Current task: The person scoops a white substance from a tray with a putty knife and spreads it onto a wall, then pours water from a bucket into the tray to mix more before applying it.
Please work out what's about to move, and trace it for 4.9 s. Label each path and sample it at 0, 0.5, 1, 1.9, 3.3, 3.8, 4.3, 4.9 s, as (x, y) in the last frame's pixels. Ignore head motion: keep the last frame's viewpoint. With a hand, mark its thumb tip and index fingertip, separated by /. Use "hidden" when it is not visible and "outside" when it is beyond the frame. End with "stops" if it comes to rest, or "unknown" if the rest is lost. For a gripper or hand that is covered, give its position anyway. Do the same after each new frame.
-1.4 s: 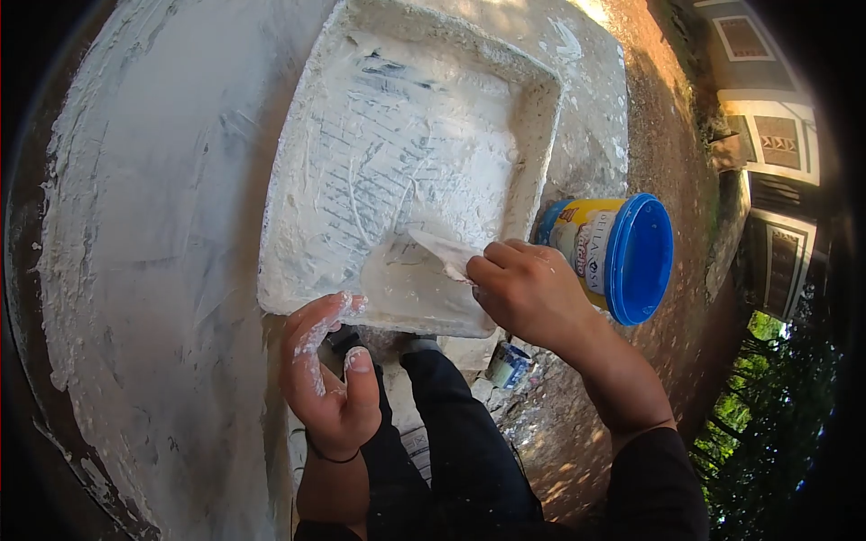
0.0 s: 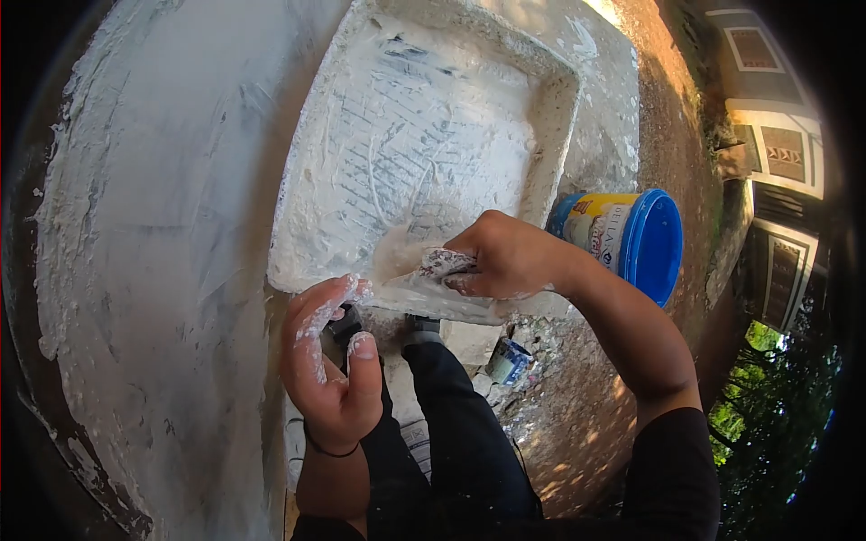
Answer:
plaster-covered putty knife: (422, 277) (462, 256) (503, 231) (494, 243) hidden hidden hidden hidden
left hand: (362, 338)/(338, 288) (338, 366)/(316, 320) (384, 517)/(344, 500) outside unknown
right hand: (467, 283)/(450, 265) (488, 251)/(472, 227) (531, 240)/(505, 207) (524, 248)/(507, 228) unknown

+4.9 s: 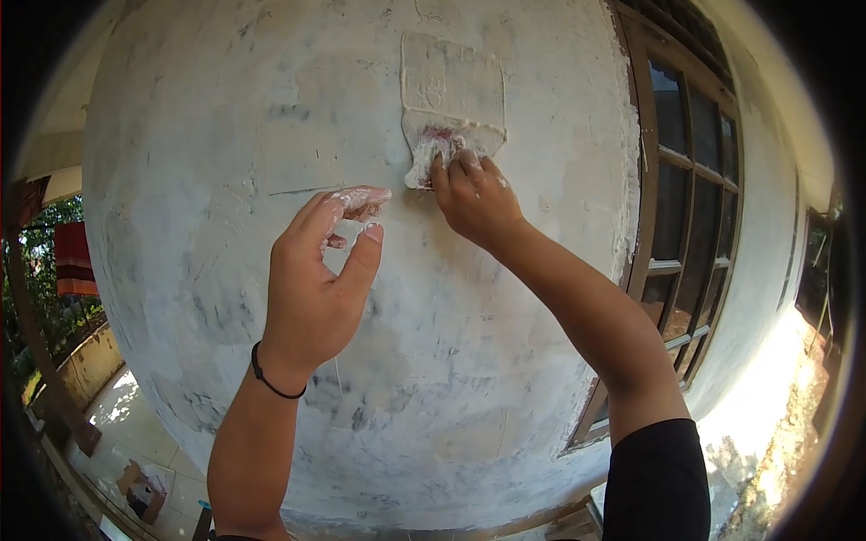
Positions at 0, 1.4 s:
plaster-covered putty knife: (447, 143) (421, 267)
left hand: (373, 229)/(379, 199) (359, 212)/(373, 192)
right hand: (451, 185)/(445, 161) (423, 298)/(418, 275)

